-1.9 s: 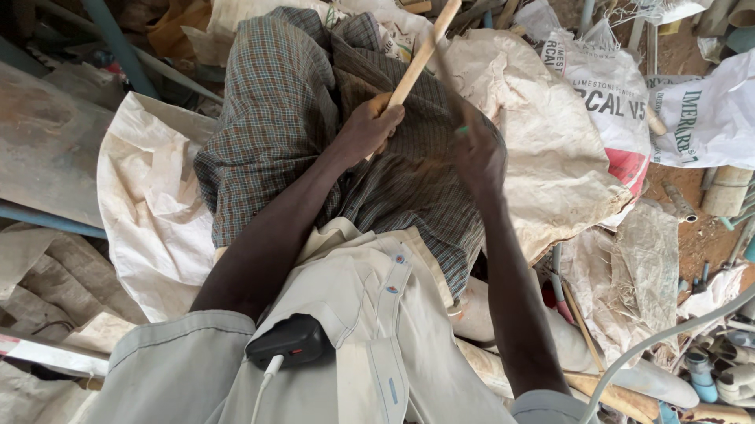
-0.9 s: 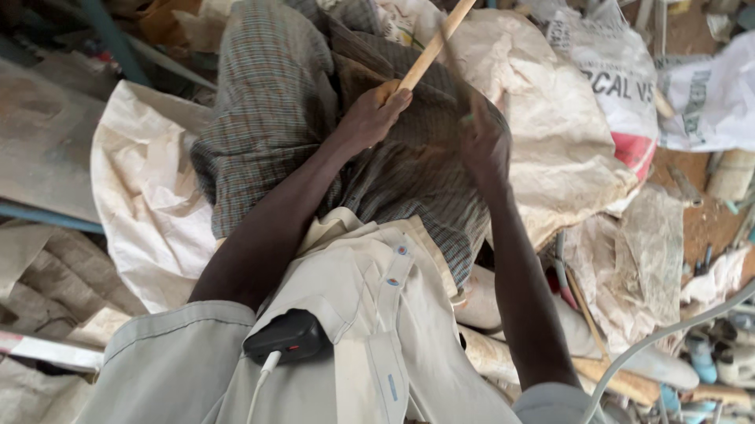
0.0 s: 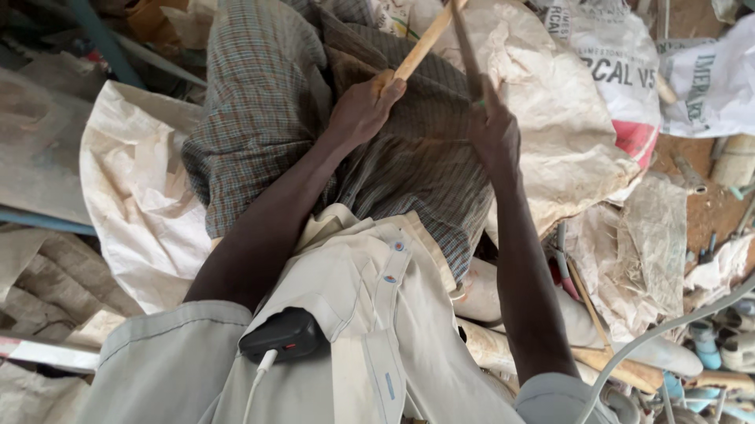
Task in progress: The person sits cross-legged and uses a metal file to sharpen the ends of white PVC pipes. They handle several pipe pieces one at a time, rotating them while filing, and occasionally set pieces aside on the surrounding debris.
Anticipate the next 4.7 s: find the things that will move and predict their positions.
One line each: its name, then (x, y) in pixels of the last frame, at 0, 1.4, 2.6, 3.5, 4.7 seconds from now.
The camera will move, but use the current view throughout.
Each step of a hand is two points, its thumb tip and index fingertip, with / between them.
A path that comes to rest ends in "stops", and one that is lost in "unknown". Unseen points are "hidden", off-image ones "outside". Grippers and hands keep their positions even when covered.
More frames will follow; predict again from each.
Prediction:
green-handled knife: (473, 78) (420, 102) (421, 106) (394, 128) (414, 123)
cream-white PVC pipe piece: (416, 55) (403, 51) (389, 40) (356, 42) (364, 44)
left hand: (400, 86)/(393, 103) (399, 62)/(405, 79) (384, 38)/(391, 30) (349, 25)/(364, 37) (357, 27)/(377, 44)
right hand: (475, 108)/(485, 80) (428, 126)/(435, 98) (427, 136)/(435, 111) (402, 165)/(405, 136) (415, 154)/(419, 129)

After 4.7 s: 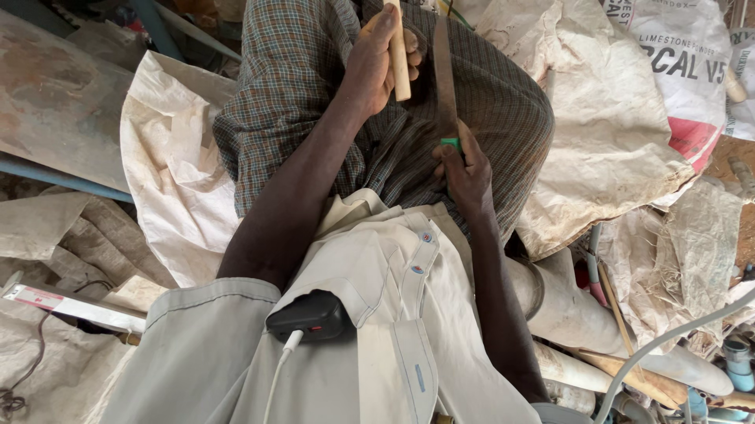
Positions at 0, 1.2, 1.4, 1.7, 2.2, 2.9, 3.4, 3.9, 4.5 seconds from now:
green-handled knife: (447, 112) (448, 95) (443, 75) (497, 70) (470, 76) (445, 85) (459, 83) (456, 88) (451, 89)
cream-white PVC pipe piece: (395, 29) (408, 27) (421, 36) (419, 39) (420, 41) (412, 28) (434, 12) (437, 21) (415, 10)
left hand: (388, 12)/(409, 28) (403, 35)/(411, 35) (414, 50)/(419, 41) (417, 53)/(423, 36) (427, 57)/(429, 51) (413, 53)/(421, 38) (418, 61)/(421, 46) (414, 75)/(414, 54) (408, 58)/(409, 53)
right hand: (447, 144)/(452, 117) (444, 126)/(461, 101) (447, 112)/(459, 81) (491, 92)/(511, 64) (466, 99)/(472, 82) (434, 122)/(447, 96) (443, 120)/(452, 90) (448, 125)/(449, 92) (435, 117)/(444, 90)

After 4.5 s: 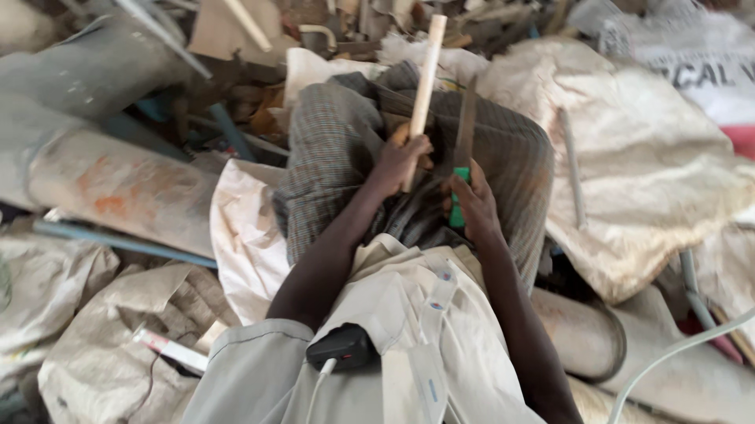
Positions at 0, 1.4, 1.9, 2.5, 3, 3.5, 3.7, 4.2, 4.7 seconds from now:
green-handled knife: (464, 151) (489, 162) (475, 155) (472, 150) (460, 149) (450, 151) (439, 145) (431, 151) (431, 150)
cream-white PVC pipe piece: (423, 101) (411, 120) (418, 127) (437, 132) (437, 125) (449, 124) (450, 127) (454, 134) (474, 140)
left hand: (425, 136)/(427, 132) (422, 136)/(429, 135) (425, 144)/(432, 137) (444, 165)/(447, 163) (444, 166)/(448, 170) (463, 171)/(439, 142) (460, 171)/(445, 145) (453, 164)/(452, 163) (450, 155)/(449, 165)
right hand: (453, 175)/(459, 153) (463, 184)/(464, 172) (451, 184)/(455, 167) (442, 183)/(449, 167) (439, 188)/(443, 175) (440, 187)/(450, 163) (437, 192)/(446, 172) (435, 196)/(441, 174) (454, 179)/(450, 163)

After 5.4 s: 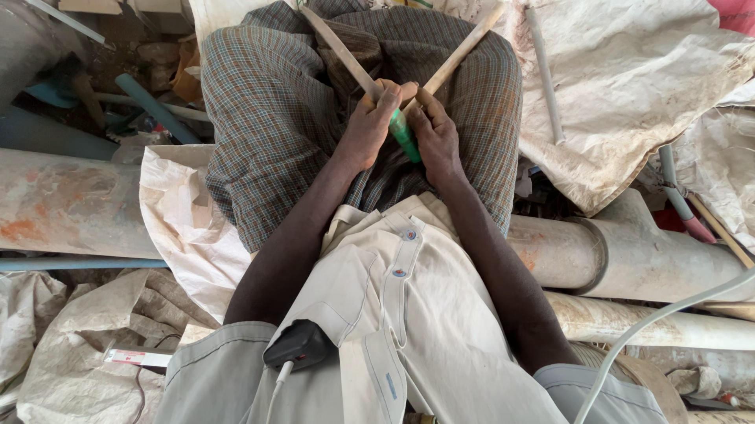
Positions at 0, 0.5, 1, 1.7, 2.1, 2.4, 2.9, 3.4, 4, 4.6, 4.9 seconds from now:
green-handled knife: (366, 82) (367, 88) (325, 84) (331, 90) (335, 99) (338, 89) (341, 70) (347, 76) (355, 79) (351, 72) (333, 76)
cream-white PVC pipe piece: (448, 68) (455, 65) (485, 37) hidden hidden hidden hidden hidden hidden hidden hidden
thin grey PVC pipe piece: (544, 75) (544, 75) (544, 75) (544, 75) (544, 75) (544, 75) (544, 75) (591, 34) (564, 62) outside (467, 26)
left hand: (394, 88)/(402, 101) (392, 90)/(397, 110) (344, 78)/(360, 72) (350, 85)/(365, 85) (351, 94)/(363, 88) (355, 88)/(367, 85) (363, 73)/(375, 73) (371, 73)/(381, 76) (374, 76)/(382, 79) (365, 67)/(380, 67) (338, 68)/(365, 65)
right hand: (416, 110)/(418, 92) (414, 108)/(416, 94) (466, 98)/(484, 69) outside outside (554, 104)/(555, 90) (585, 122)/(607, 107) (555, 128)/(572, 112) (534, 146)/(542, 129) (569, 111)/(569, 96) (457, 102)/(445, 97)

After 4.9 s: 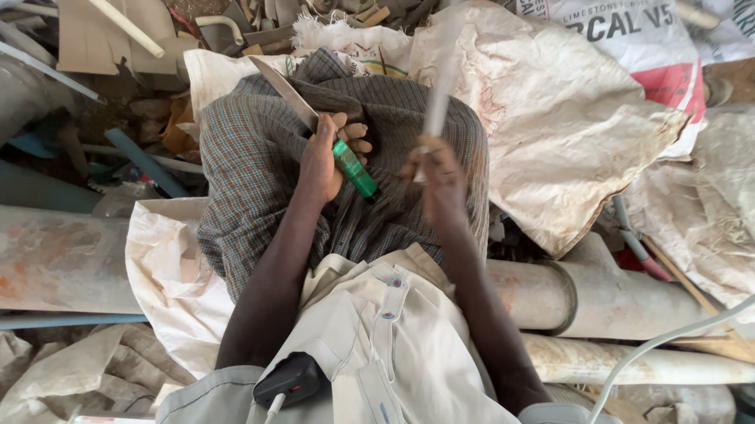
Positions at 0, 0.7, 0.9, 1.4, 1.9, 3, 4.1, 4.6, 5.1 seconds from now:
green-handled knife: (316, 124) (345, 120) (352, 111) (387, 122) (381, 106) (385, 91) (409, 80) (411, 94) (398, 120)
thin grey PVC pipe piece: (438, 100) (325, 141) (328, 136) (333, 109) (317, 103) (360, 105) (369, 120) (370, 103) (375, 98)
left hand: (321, 117)/(345, 114) (349, 121)/(369, 120) (357, 118)/(371, 123) (343, 118)/(342, 120) (328, 110)/(327, 98) (368, 131)/(357, 104) (373, 140)/(368, 112) (373, 138)/(362, 112) (376, 144)/(366, 116)
right hand: (428, 152)/(418, 147) (353, 189)/(353, 184) (353, 188)/(354, 184) (364, 180)/(358, 172) (372, 166)/(371, 160) (396, 140)/(401, 107) (423, 117)/(420, 93) (431, 125)/(433, 96) (422, 134)/(414, 125)

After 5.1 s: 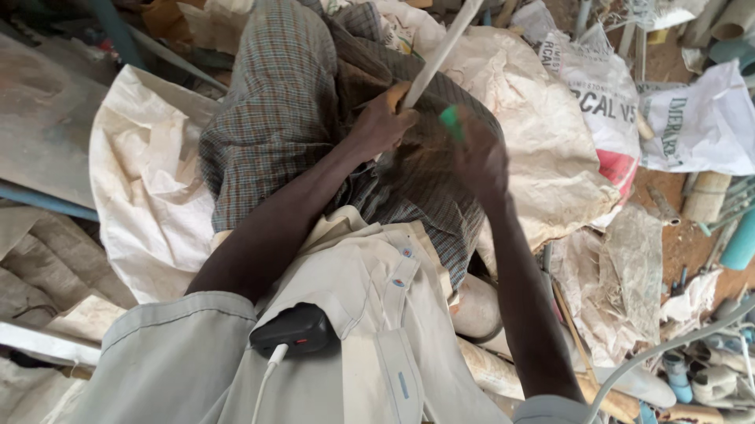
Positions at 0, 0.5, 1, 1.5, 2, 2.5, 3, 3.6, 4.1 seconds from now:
green-handled knife: (441, 104) (430, 110) (440, 105) (471, 83) (489, 75) (493, 75) (505, 71) (449, 102) (430, 110)
thin grey PVC pipe piece: (427, 73) (424, 78) (417, 79) (414, 82) (417, 86) (424, 87) (424, 83) stops
right hand: (459, 125)/(454, 114) (447, 132)/(452, 109) (459, 130)/(463, 108) (472, 114)/(486, 99) (486, 104)/(497, 85) (489, 107)/(499, 90) (499, 101)/(514, 80) (458, 128)/(466, 106) (444, 128)/(450, 106)

